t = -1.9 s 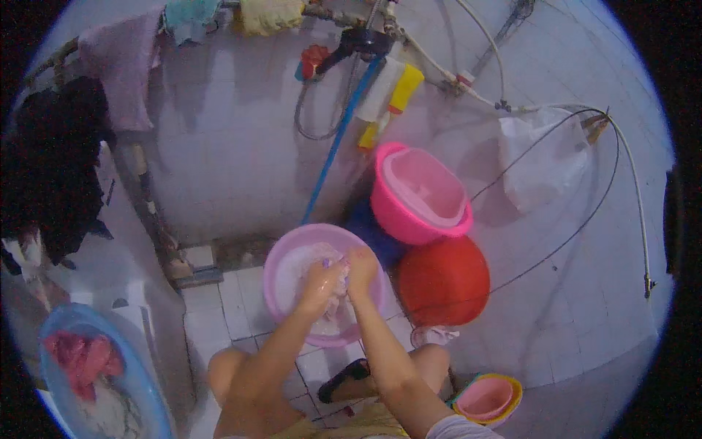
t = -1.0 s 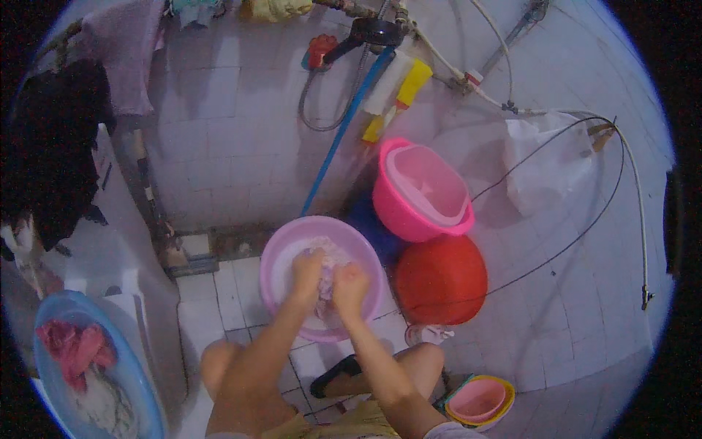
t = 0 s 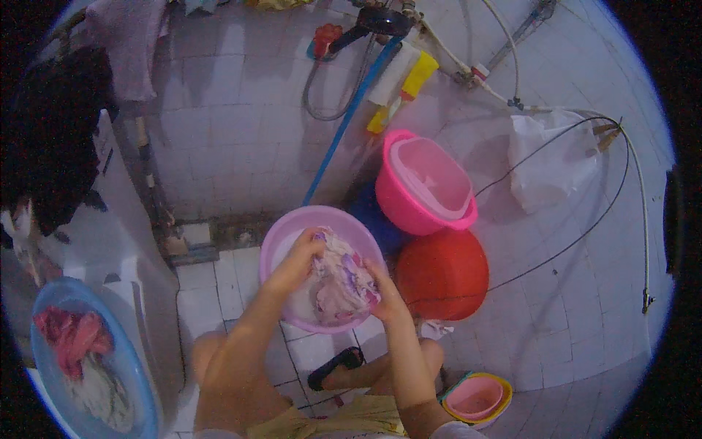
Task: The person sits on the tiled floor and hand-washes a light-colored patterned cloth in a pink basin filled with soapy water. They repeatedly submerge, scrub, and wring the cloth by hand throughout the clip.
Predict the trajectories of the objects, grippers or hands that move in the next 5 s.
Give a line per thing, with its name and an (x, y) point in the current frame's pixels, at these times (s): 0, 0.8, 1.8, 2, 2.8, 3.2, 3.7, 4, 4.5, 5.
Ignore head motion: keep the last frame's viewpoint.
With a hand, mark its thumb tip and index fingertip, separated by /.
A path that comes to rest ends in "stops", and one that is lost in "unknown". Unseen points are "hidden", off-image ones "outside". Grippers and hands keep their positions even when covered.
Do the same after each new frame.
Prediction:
white floral-patterned cloth: (342, 274) (341, 278) (328, 256) (311, 254) (337, 263) (336, 274) (316, 263) (320, 260) (327, 255) (328, 257)
left hand: (326, 247)/(329, 235) (316, 236)/(337, 238) (318, 243)/(330, 243) (321, 244)/(336, 244) (336, 244)/(344, 247) (332, 253)/(339, 258) (306, 288)/(295, 287) (309, 284)/(301, 285) (321, 259)/(328, 265) (319, 247)/(325, 250)
right hand: (370, 262)/(355, 261) (352, 281)/(344, 266) (326, 281)/(320, 282) (329, 244)/(331, 249) (351, 258)/(353, 260) (348, 255)/(348, 260) (314, 293)/(318, 284) (312, 289)/(315, 280) (315, 281)/(314, 278) (331, 270)/(335, 271)

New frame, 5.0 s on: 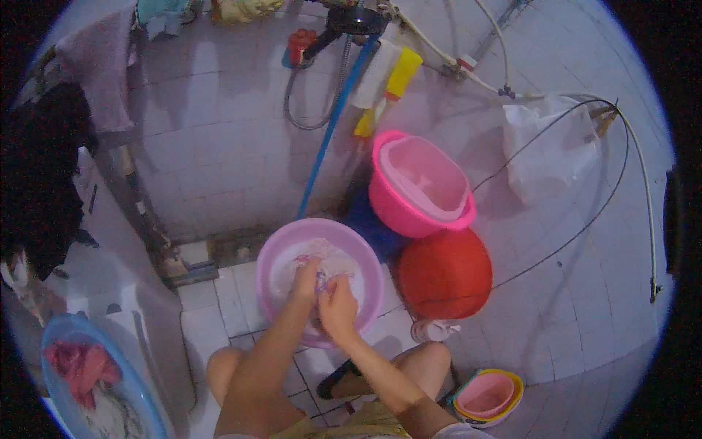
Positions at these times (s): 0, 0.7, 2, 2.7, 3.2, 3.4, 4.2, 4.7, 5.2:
white floral-patterned cloth: (326, 270) (318, 261) (340, 284) (320, 271) (320, 265) (327, 269) (328, 286) (317, 271) (324, 266)
left hand: (317, 260)/(323, 262) (328, 272)/(337, 273) (331, 255)/(346, 258) (319, 276)/(329, 270) (329, 275)/(339, 273) (340, 267)/(351, 268) (322, 270)/(328, 273) (314, 290)/(301, 291) (315, 274)/(327, 271)
right hand: (328, 285)/(332, 285) (324, 280)/(329, 271) (343, 304)/(338, 300) (317, 293)/(320, 289) (317, 294)/(322, 290) (342, 260)/(348, 259) (341, 277)/(344, 281) (314, 291)/(322, 283) (307, 297)/(311, 288)

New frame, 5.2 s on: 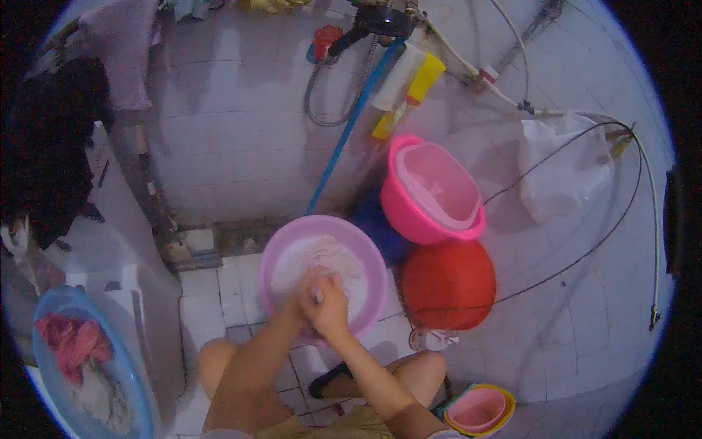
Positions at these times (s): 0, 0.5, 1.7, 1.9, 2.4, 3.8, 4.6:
white floral-patterned cloth: (327, 264) (325, 259) (319, 257) (334, 267) (344, 279) (342, 278) (360, 265)
left hand: (316, 272)/(329, 269) (326, 269)/(337, 266) (328, 261)/(335, 266) (342, 268)/(350, 272) (334, 244)/(345, 245) (332, 248)/(341, 248) (349, 254)/(353, 247)
right hand: (307, 294)/(312, 285) (318, 279)/(320, 276) (328, 274)/(328, 276) (356, 256)/(356, 260) (345, 299)/(341, 295) (362, 255)/(358, 262) (393, 254)/(387, 240)

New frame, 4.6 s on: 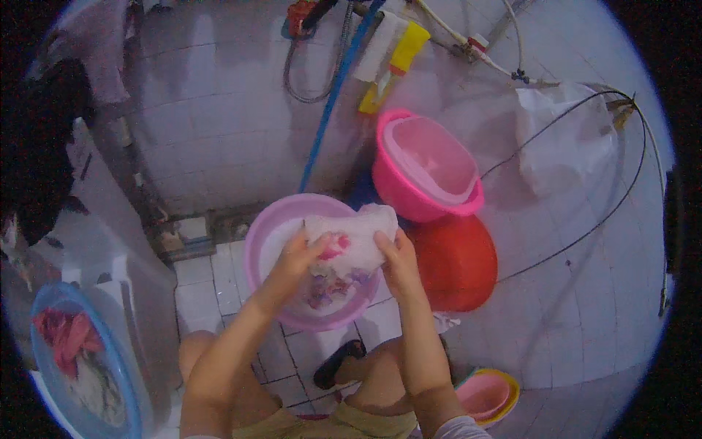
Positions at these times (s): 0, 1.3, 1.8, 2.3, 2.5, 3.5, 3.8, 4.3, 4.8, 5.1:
white floral-patterned cloth: (344, 249) (339, 252) (321, 254) (324, 258) (324, 253) (343, 257) stops
left hand: (329, 237)/(336, 229) (352, 267)/(342, 234) (320, 229)/(323, 215) (295, 217)/(301, 208) (281, 217)/(294, 207) (317, 243)/(325, 238) (302, 233)/(310, 217) (257, 220)/(279, 205) (301, 242)/(324, 256) (330, 258)/(340, 255)
right hand: (379, 235)/(374, 221) (370, 245)/(368, 210) (335, 273)/(332, 262) (365, 249)/(356, 241) (350, 260)/(351, 230) (388, 223)/(389, 214) (399, 223)/(394, 215) (412, 222)/(407, 212) (401, 229)/(388, 213) (371, 245)/(357, 224)

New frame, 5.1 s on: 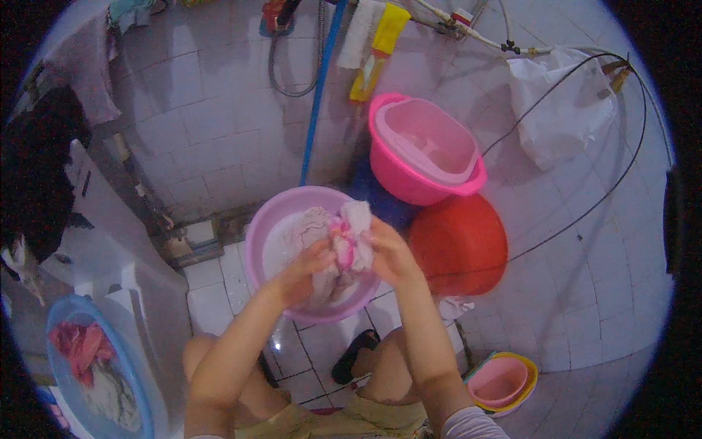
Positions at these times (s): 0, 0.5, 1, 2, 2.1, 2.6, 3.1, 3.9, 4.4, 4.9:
white floral-patterned cloth: (340, 244) (335, 245) (331, 244) (332, 246) (333, 246) (334, 252) (330, 246) (323, 248) (326, 239) (328, 238)
left hand: (327, 248)/(340, 245) (335, 251)/(331, 249) (332, 247)/(333, 246) (305, 204)/(312, 206) (305, 209)/(311, 208) (317, 239)/(326, 219) (356, 277)/(349, 255) (303, 232)/(319, 227) (275, 222)/(298, 210) (268, 221)/(292, 205)
right hand: (367, 231)/(352, 211) (353, 231)/(342, 226) (351, 228)/(339, 225) (380, 211)/(370, 203) (381, 211)/(371, 202) (339, 237)/(350, 210) (338, 244)/(336, 216) (355, 229)/(353, 228) (392, 208)/(377, 206) (400, 209)/(380, 202)

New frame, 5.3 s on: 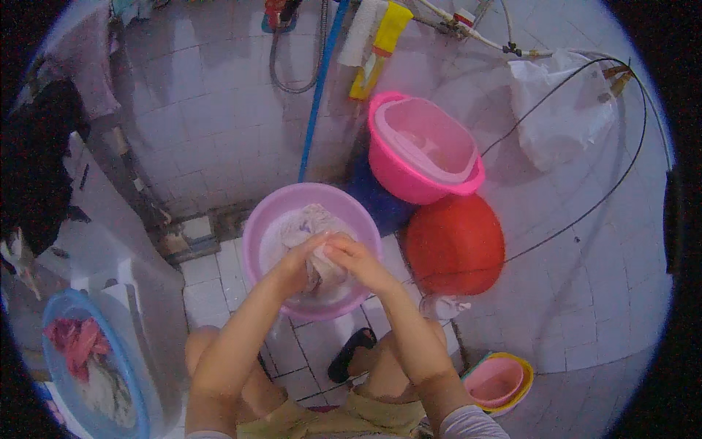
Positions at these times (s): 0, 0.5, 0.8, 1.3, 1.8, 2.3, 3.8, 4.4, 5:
white floral-patterned cloth: (318, 250) (316, 239) (312, 244) (309, 241) (312, 241) (313, 238) (312, 251) (304, 241) (310, 240)
left hand: (323, 232)/(336, 235) (298, 212)/(314, 208) (274, 212)/(288, 205) (304, 241)/(318, 241) (306, 244)/(310, 241) (321, 244)/(323, 239) (300, 238)/(303, 231) (308, 264)/(309, 248) (313, 241)/(318, 243)
right hand: (329, 250)/(321, 243) (312, 272)/(317, 250) (338, 254)/(337, 241) (308, 275)/(305, 259) (318, 245)/(328, 240) (330, 235)/(335, 235) (326, 246)/(338, 241) (313, 269)/(307, 252) (326, 234)/(331, 233)

